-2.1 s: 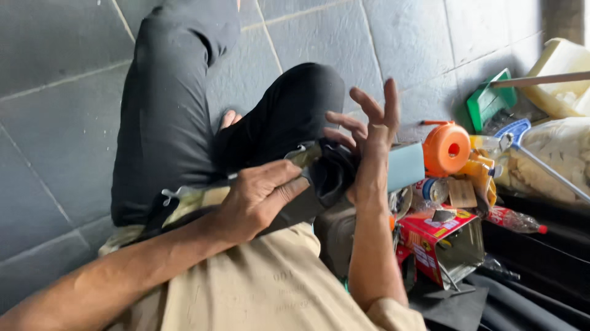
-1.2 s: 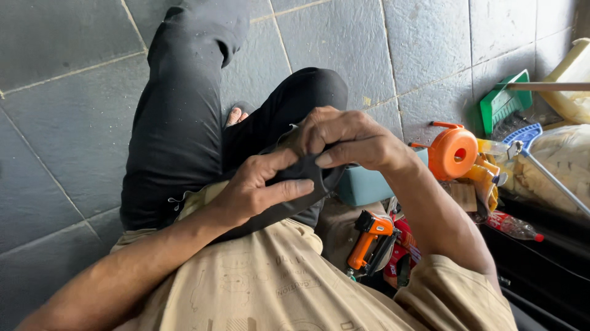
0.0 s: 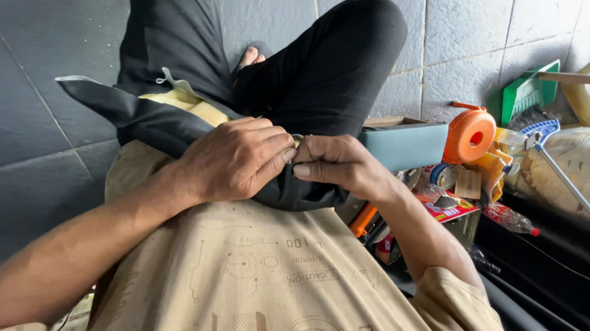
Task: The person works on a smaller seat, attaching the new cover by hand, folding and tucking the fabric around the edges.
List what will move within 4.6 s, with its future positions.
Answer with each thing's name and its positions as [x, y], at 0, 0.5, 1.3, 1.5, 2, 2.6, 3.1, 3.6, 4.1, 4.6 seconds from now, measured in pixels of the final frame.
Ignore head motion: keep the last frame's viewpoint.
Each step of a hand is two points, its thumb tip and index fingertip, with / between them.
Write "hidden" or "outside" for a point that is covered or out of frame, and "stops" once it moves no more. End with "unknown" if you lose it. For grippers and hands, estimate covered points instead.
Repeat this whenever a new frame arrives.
small foam seat with black vinyl cover: [230, 149] [232, 156] [228, 151] [226, 143] [237, 137] [236, 130] [224, 140] [225, 137] [220, 133] [227, 141]
left hand: [295, 159]/[284, 167] [293, 186]/[310, 180] [293, 163]/[293, 167] [294, 155]/[290, 165] [301, 180]/[303, 192] [304, 143]/[303, 139] [300, 147]/[292, 163] [293, 143]/[297, 156] [288, 140]/[291, 155] [293, 172]/[302, 154]
right hand: [299, 174]/[299, 181] [315, 172]/[311, 182] [298, 167]/[303, 171] [295, 165]/[306, 170] [309, 169]/[308, 158] [346, 179]/[328, 174] [297, 168]/[310, 169] [307, 158]/[305, 165] [305, 166]/[306, 168] [312, 168]/[303, 168]

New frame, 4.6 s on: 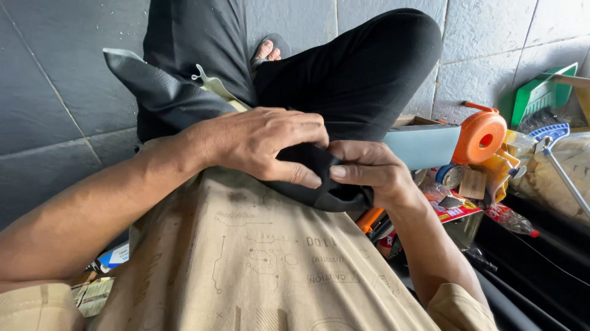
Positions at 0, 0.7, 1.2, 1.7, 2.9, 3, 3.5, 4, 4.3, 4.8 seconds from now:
small foam seat with black vinyl cover: [254, 147] [256, 147] [249, 142] [254, 140] [255, 135] [255, 137] [245, 140] [244, 143] [241, 139] [232, 140]
left hand: [321, 183]/[326, 163] [309, 169]/[316, 166] [316, 171]/[316, 156] [305, 156]/[308, 154] [315, 167]/[323, 164] [307, 165]/[310, 147] [305, 152]/[295, 161] [299, 102]/[300, 109] [276, 140]/[282, 139] [277, 142]/[286, 156]
right hand: [336, 177]/[327, 176] [321, 176]/[321, 179] [326, 162]/[329, 168] [319, 158]/[325, 170] [354, 197]/[351, 179] [358, 192]/[351, 177] [311, 173]/[322, 175] [287, 173]/[292, 168] [292, 169]/[296, 174] [279, 166]/[285, 169]

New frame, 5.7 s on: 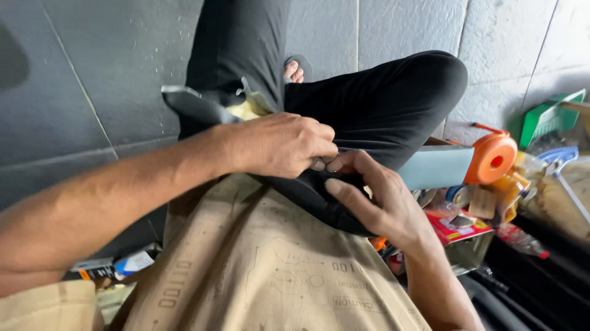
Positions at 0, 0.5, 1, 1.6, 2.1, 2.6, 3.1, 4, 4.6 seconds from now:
small foam seat with black vinyl cover: [281, 164] [278, 148] [289, 138] [292, 140] [306, 141] [304, 152] [306, 160] [294, 154] [287, 154]
left hand: [325, 170]/[320, 169] [320, 153]/[319, 161] [339, 138]/[333, 144] [330, 137]/[333, 150] [345, 116]/[335, 137] [338, 163]/[344, 152] [341, 159]/[347, 164] [357, 154]/[336, 156] [322, 153]/[347, 148]
right hand: [329, 187]/[332, 164] [324, 168]/[327, 166] [343, 150]/[346, 158] [346, 151]/[345, 160] [371, 156]/[368, 163] [361, 158]/[353, 162] [360, 173]/[355, 182] [369, 170]/[365, 181] [337, 177]/[342, 190]

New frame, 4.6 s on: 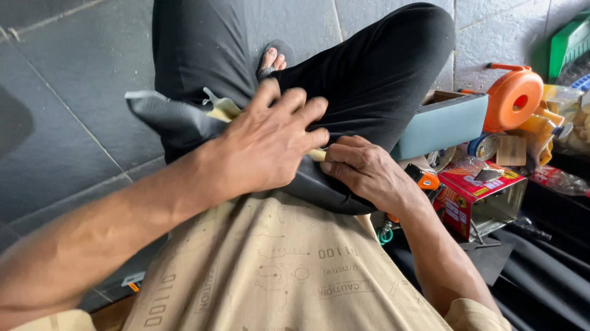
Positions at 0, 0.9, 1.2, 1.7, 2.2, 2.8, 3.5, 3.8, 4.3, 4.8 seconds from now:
small foam seat with black vinyl cover: [265, 158] [280, 158] [285, 161] [277, 156] [279, 159] [282, 152] [284, 152] [281, 150] [267, 150] [271, 149]
left hand: [301, 149]/[326, 139] [332, 173]/[333, 168] [328, 183]/[332, 177] [332, 180]/[326, 174] [328, 177]/[333, 170] [334, 175]/[341, 155] [337, 162]/[331, 156] [335, 164]/[334, 155] [329, 169]/[332, 157] [346, 164]/[340, 166]
right hand: [322, 170]/[332, 181] [365, 180]/[346, 171] [352, 191]/[352, 186] [355, 189]/[357, 155] [354, 197]/[337, 155] [360, 185]/[370, 186] [361, 179]/[375, 181] [360, 172]/[364, 175] [392, 182]/[400, 134] [364, 184]/[348, 171]

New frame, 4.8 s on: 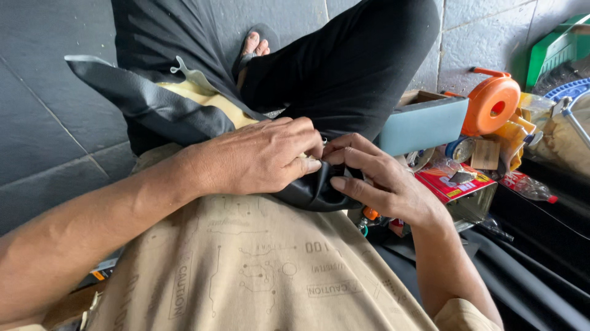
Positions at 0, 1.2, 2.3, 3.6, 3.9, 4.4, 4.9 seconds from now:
small foam seat with black vinyl cover: [242, 145] [244, 152] [245, 150] [252, 147] [255, 160] [253, 162] [254, 156]
left hand: [319, 166]/[314, 167] [316, 182]/[318, 172] [316, 179]/[306, 178] [321, 162]/[306, 167] [309, 187]/[318, 183] [329, 181]/[317, 180] [319, 166]/[312, 149]
right hand: [336, 188]/[321, 173] [329, 179]/[333, 185] [333, 184]/[330, 182] [327, 164]/[331, 166] [337, 187]/[337, 185] [341, 181]/[339, 178] [329, 187]/[331, 182]

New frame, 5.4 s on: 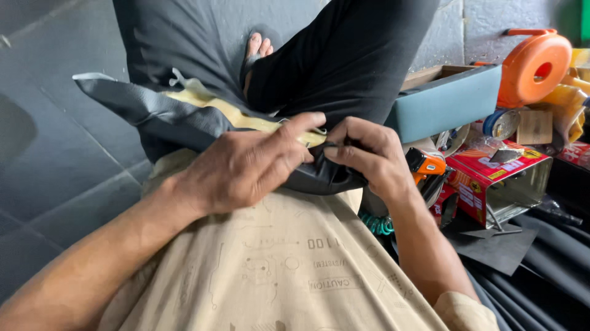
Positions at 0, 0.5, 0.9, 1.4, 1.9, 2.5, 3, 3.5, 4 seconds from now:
small foam seat with black vinyl cover: [247, 138] [255, 150] [248, 147] [234, 135] [231, 131] [249, 121] [256, 113] [292, 141] [309, 124]
left hand: [297, 161]/[318, 121] [317, 186]/[315, 183] [336, 199]/[331, 182] [313, 173]/[305, 178] [319, 168]/[320, 154] [339, 171]/[337, 177] [358, 147]/[352, 155] [347, 205]/[354, 199] [293, 175]/[297, 185]
right hand: [328, 156]/[335, 158] [383, 155]/[380, 135] [362, 161]/[341, 153] [342, 165]/[331, 161] [366, 163]/[349, 153] [381, 159]/[356, 146] [380, 161]/[356, 148] [365, 183]/[352, 183] [374, 192]/[350, 189]

